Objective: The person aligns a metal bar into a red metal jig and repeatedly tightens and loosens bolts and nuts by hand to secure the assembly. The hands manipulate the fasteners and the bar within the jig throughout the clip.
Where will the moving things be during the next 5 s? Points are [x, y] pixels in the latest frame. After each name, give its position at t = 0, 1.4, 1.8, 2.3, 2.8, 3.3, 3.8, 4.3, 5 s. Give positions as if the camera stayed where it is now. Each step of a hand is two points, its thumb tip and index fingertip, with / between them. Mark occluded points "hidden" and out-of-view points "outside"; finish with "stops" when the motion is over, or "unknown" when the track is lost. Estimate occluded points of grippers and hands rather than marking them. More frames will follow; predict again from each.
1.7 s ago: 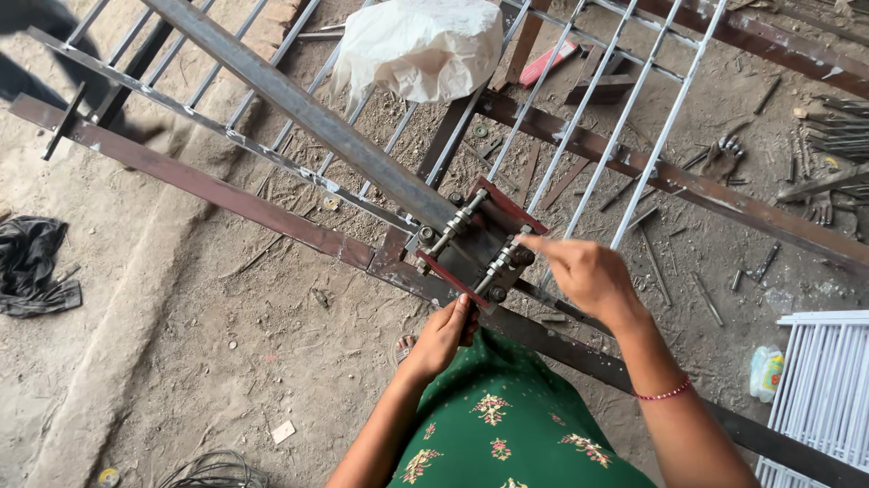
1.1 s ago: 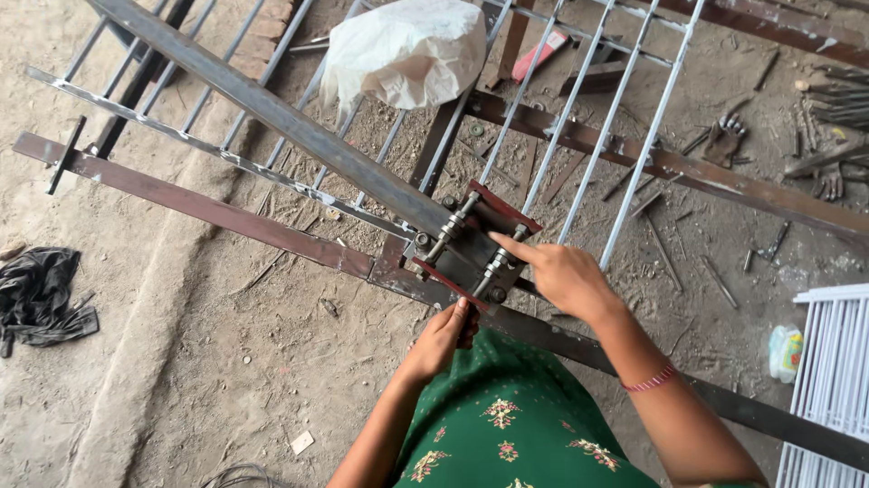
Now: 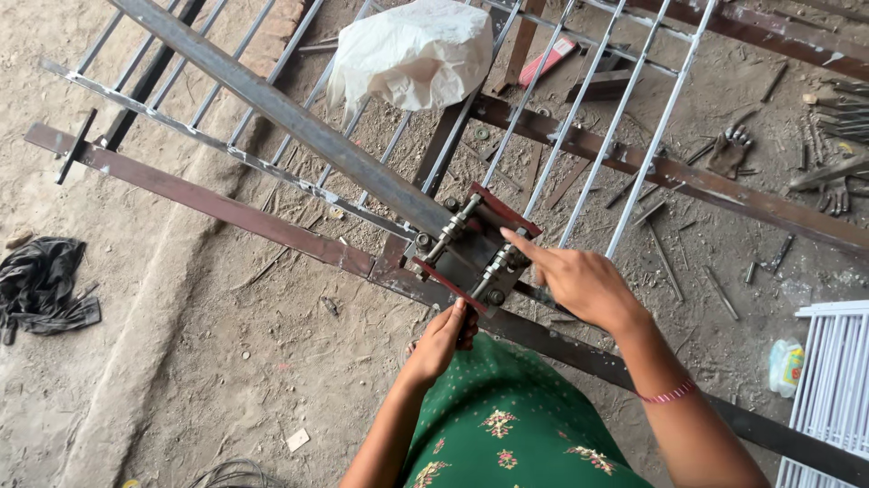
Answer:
threaded steel bolt with silver nuts: [496, 263] [490, 264] [486, 261] [481, 265] [474, 265] stops
left hand: [459, 300]/[470, 325] [450, 300]/[464, 323] [441, 297]/[457, 317] [434, 296]/[452, 317] [431, 293]/[451, 315] [437, 302]/[449, 313] [441, 300]/[453, 310] [445, 297]/[459, 305] [450, 295]/[457, 308]
right hand: [550, 266]/[504, 230] [543, 258]/[506, 233] [532, 257]/[496, 227] [526, 259]/[494, 230] [516, 264]/[484, 235] [502, 252]/[494, 247] [489, 242]/[499, 242] [494, 244]/[496, 242] [503, 249]/[494, 243]

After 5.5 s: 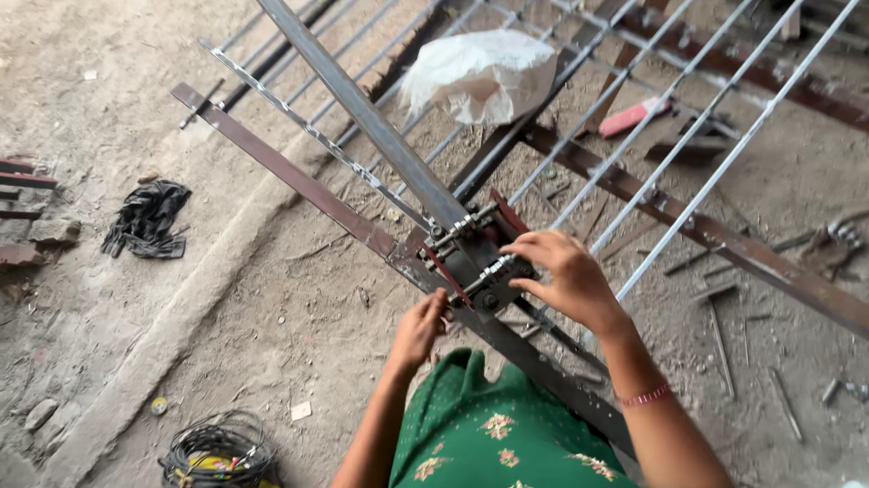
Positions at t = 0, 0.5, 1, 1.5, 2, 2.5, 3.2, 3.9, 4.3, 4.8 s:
left hand: [443, 294]/[454, 304] [445, 305]/[450, 303] [446, 303]/[450, 299] [447, 306]/[447, 294] [439, 310]/[440, 300] [443, 304]/[445, 295] [448, 305]/[449, 297] [452, 304]/[453, 295] stops
right hand: [515, 282]/[510, 252] [540, 270]/[547, 252] [539, 269]/[545, 253] [540, 287]/[546, 259] [531, 305]/[533, 280] [523, 313]/[525, 290] [511, 288]/[510, 269] [509, 274]/[505, 250] [515, 293]/[515, 272] [535, 285]/[510, 262]

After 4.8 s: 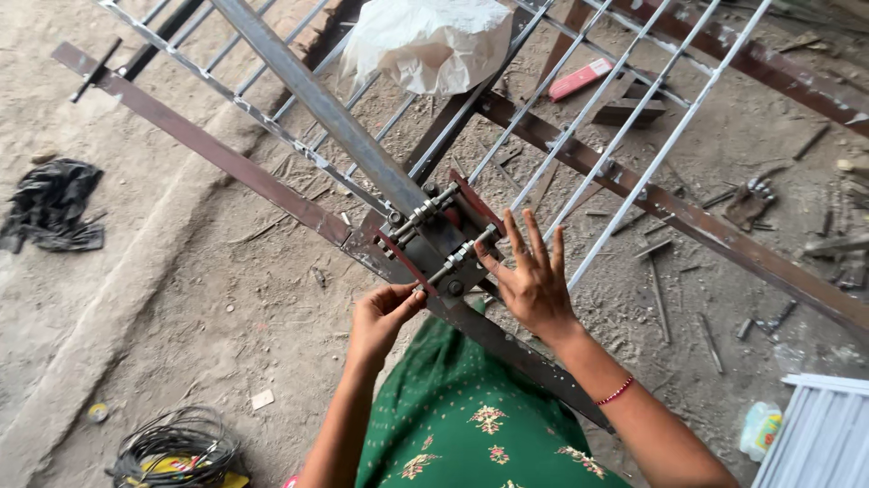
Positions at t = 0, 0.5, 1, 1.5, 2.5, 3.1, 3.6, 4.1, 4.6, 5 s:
right hand: [499, 265]/[473, 245] [500, 242]/[466, 231] [481, 249]/[485, 251] [509, 269]/[488, 254] [494, 265]/[471, 243] [482, 260]/[469, 249] [478, 288]/[496, 285] [462, 302]/[459, 257] [473, 262]/[455, 253] [473, 256]/[460, 257]

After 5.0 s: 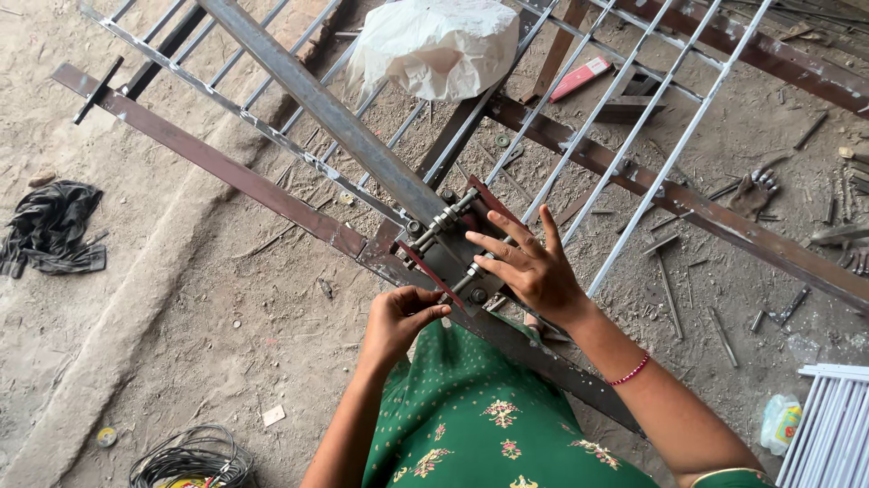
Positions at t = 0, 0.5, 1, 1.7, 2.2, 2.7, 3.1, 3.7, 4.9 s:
left hand: [442, 308]/[439, 299] [444, 305]/[438, 294] [443, 298]/[443, 291] [449, 300]/[438, 302] [437, 292]/[444, 313] stops
right hand: [494, 262]/[480, 264] [491, 262]/[479, 257] [482, 260]/[479, 260] [488, 261]/[478, 259] [485, 257]/[478, 257] [492, 277]/[476, 258] [494, 284]/[490, 270] [489, 262]/[480, 264] [490, 266]/[496, 266]

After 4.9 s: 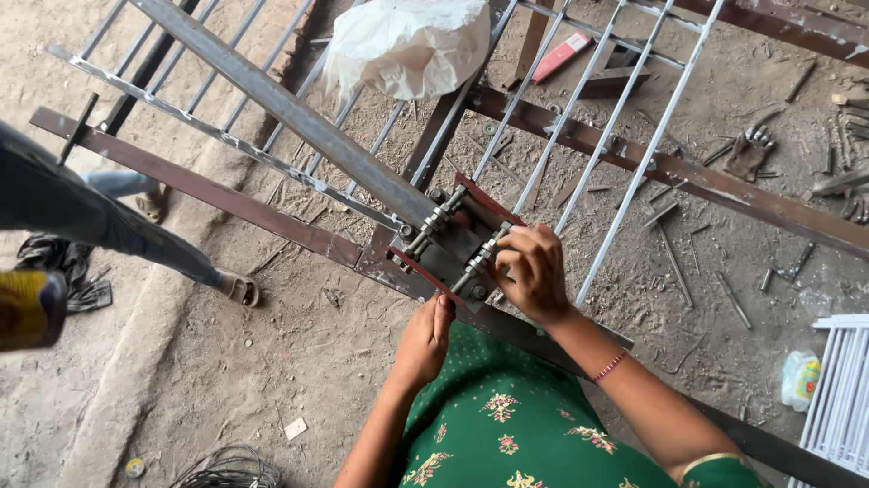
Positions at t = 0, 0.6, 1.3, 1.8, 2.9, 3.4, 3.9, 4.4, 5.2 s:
right hand: [488, 260]/[494, 260] [498, 269]/[475, 257] [483, 256]/[489, 257] [497, 268]/[489, 264] [480, 282]/[465, 266] [485, 313]/[483, 278] [469, 320]/[470, 262] [497, 268]/[464, 263] [481, 267]/[480, 268]

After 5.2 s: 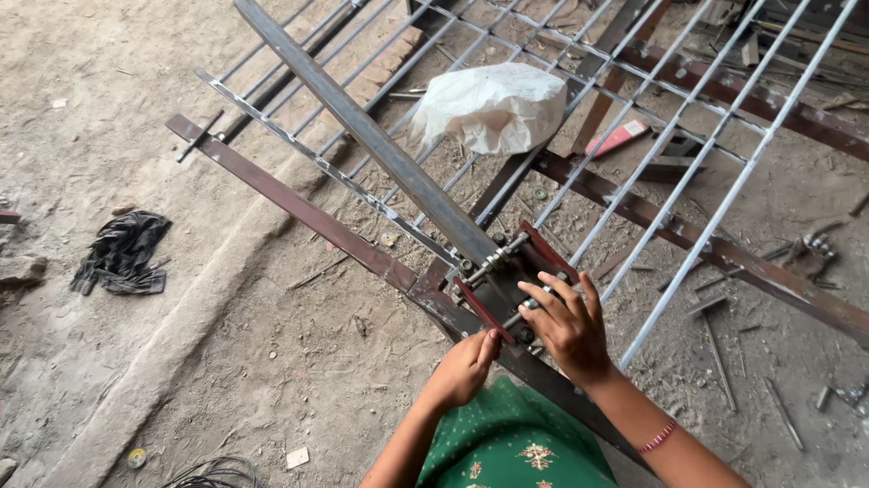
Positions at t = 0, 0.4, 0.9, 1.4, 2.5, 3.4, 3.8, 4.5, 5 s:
left hand: [494, 332]/[492, 352] [492, 333]/[492, 352] [491, 333]/[491, 353] [491, 333]/[490, 353] [489, 336]/[489, 353] [471, 341]/[470, 367] [473, 342]/[474, 365] [476, 340]/[484, 360] [477, 338]/[493, 352]
right hand: [529, 313]/[528, 313] [539, 315]/[517, 306] [528, 313]/[521, 306] [522, 315]/[517, 304] [531, 320]/[534, 309] [526, 323]/[556, 341] [528, 318]/[561, 340] [523, 327]/[534, 304] [515, 331]/[524, 303]

